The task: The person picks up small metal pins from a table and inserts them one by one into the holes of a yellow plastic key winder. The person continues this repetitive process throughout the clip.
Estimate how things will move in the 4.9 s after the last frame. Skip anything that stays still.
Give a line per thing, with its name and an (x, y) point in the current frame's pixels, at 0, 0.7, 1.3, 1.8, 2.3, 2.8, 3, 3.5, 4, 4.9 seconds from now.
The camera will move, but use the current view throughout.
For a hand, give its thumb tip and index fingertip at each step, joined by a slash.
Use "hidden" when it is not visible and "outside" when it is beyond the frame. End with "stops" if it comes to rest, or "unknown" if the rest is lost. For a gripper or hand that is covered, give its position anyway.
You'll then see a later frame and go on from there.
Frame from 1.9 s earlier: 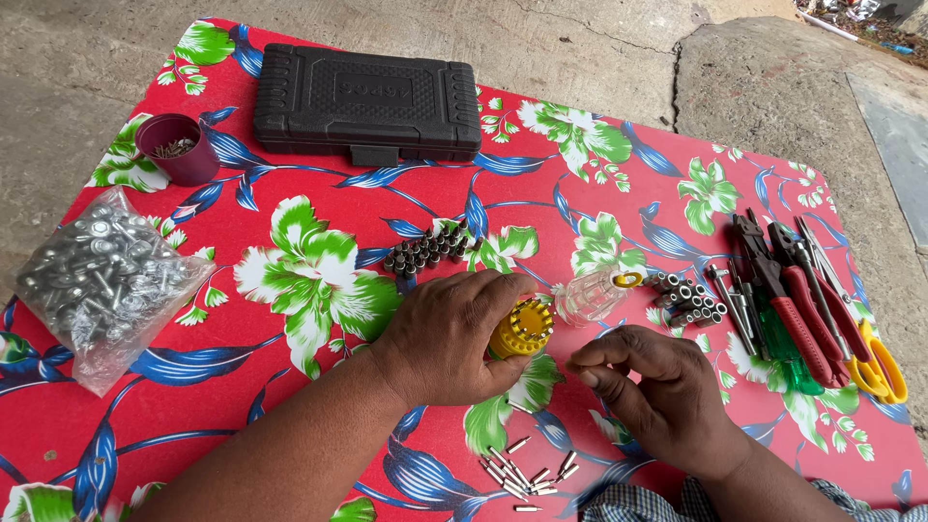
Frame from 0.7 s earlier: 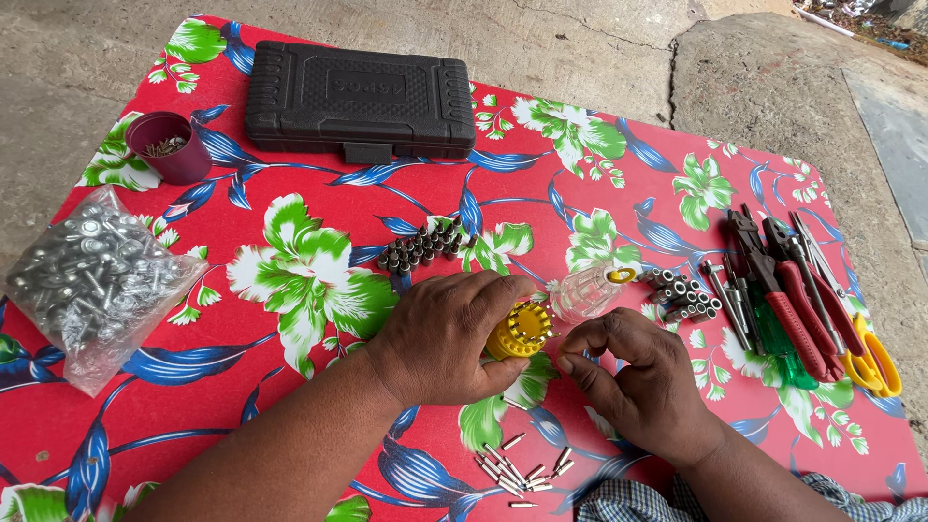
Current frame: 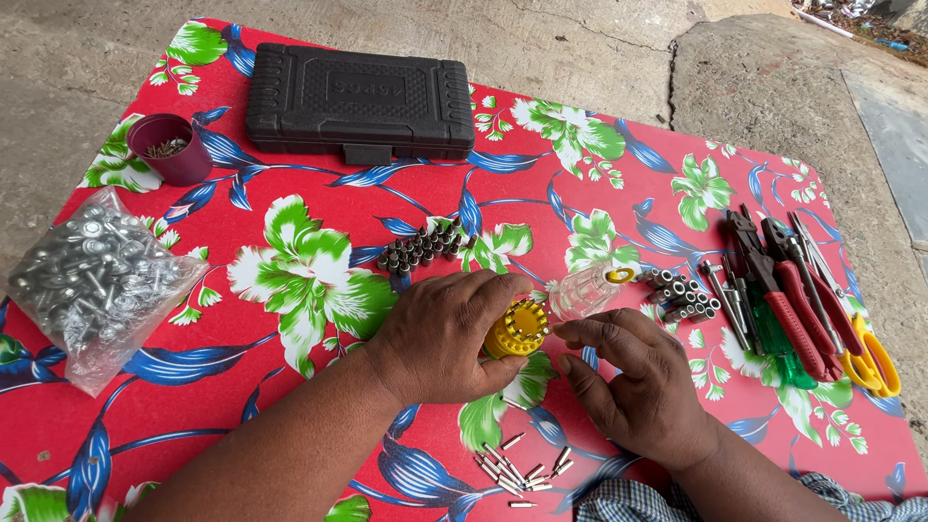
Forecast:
right hand: (562, 362)/(564, 331) (534, 483)/(528, 458) (525, 516)/(528, 478) (536, 469)/(514, 442) (532, 460)/(521, 441) (532, 498)/(513, 485) (530, 505)/(506, 484) (521, 502)/(492, 473) (546, 466)/(514, 446) (529, 487)/(498, 470)

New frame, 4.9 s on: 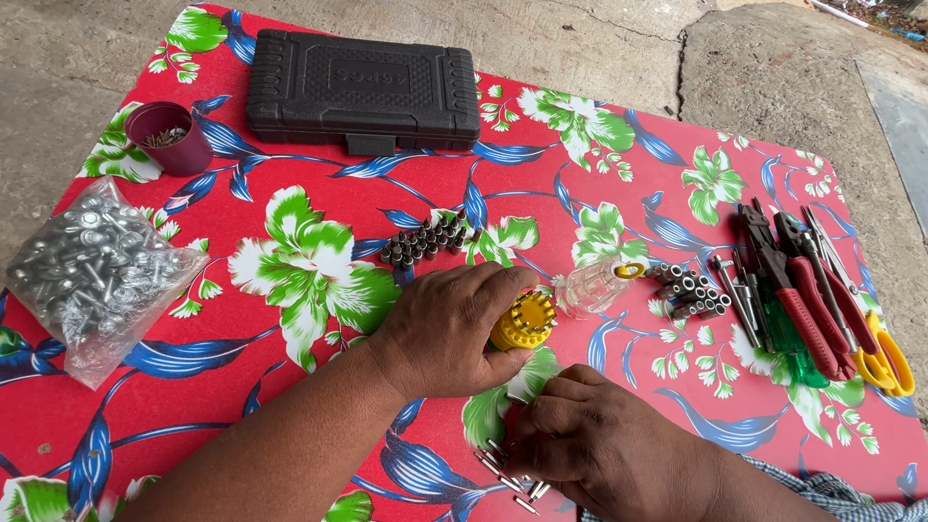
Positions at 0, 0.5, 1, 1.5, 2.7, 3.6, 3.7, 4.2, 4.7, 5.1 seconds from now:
small metal pin: hidden hidden hidden hidden hidden hidden (544, 444) (567, 353) (556, 350) (552, 347)
left hand: (529, 355)/(531, 277) (529, 356)/(532, 277) (530, 357)/(533, 277) (530, 357)/(530, 277) (530, 357)/(532, 278) (529, 357)/(531, 279) (530, 359)/(531, 280) (526, 371)/(533, 289) stops
right hand: (532, 485)/(501, 468) (531, 482)/(503, 462) (559, 425)/(531, 407) (547, 488)/(509, 467) (538, 480)/(507, 467) (555, 470)/(524, 448) (556, 446)/(548, 433) (583, 364)/(589, 360) (568, 360)/(574, 353) (564, 358)/(573, 347)

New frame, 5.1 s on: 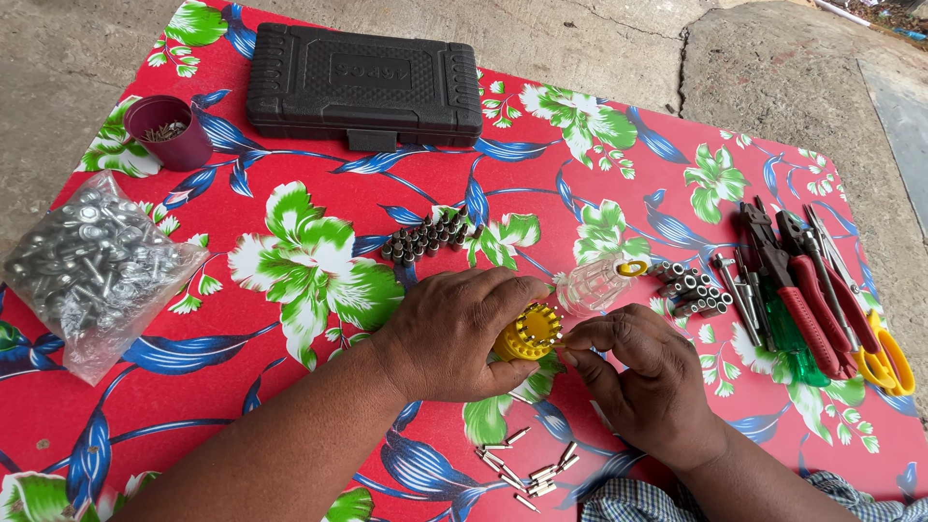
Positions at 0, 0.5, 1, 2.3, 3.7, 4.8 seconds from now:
right hand: (566, 356)/(576, 345) (567, 354)/(575, 345) (553, 400)/(564, 380) (544, 470)/(519, 453) (564, 444)/(548, 428) (557, 450)/(555, 442)

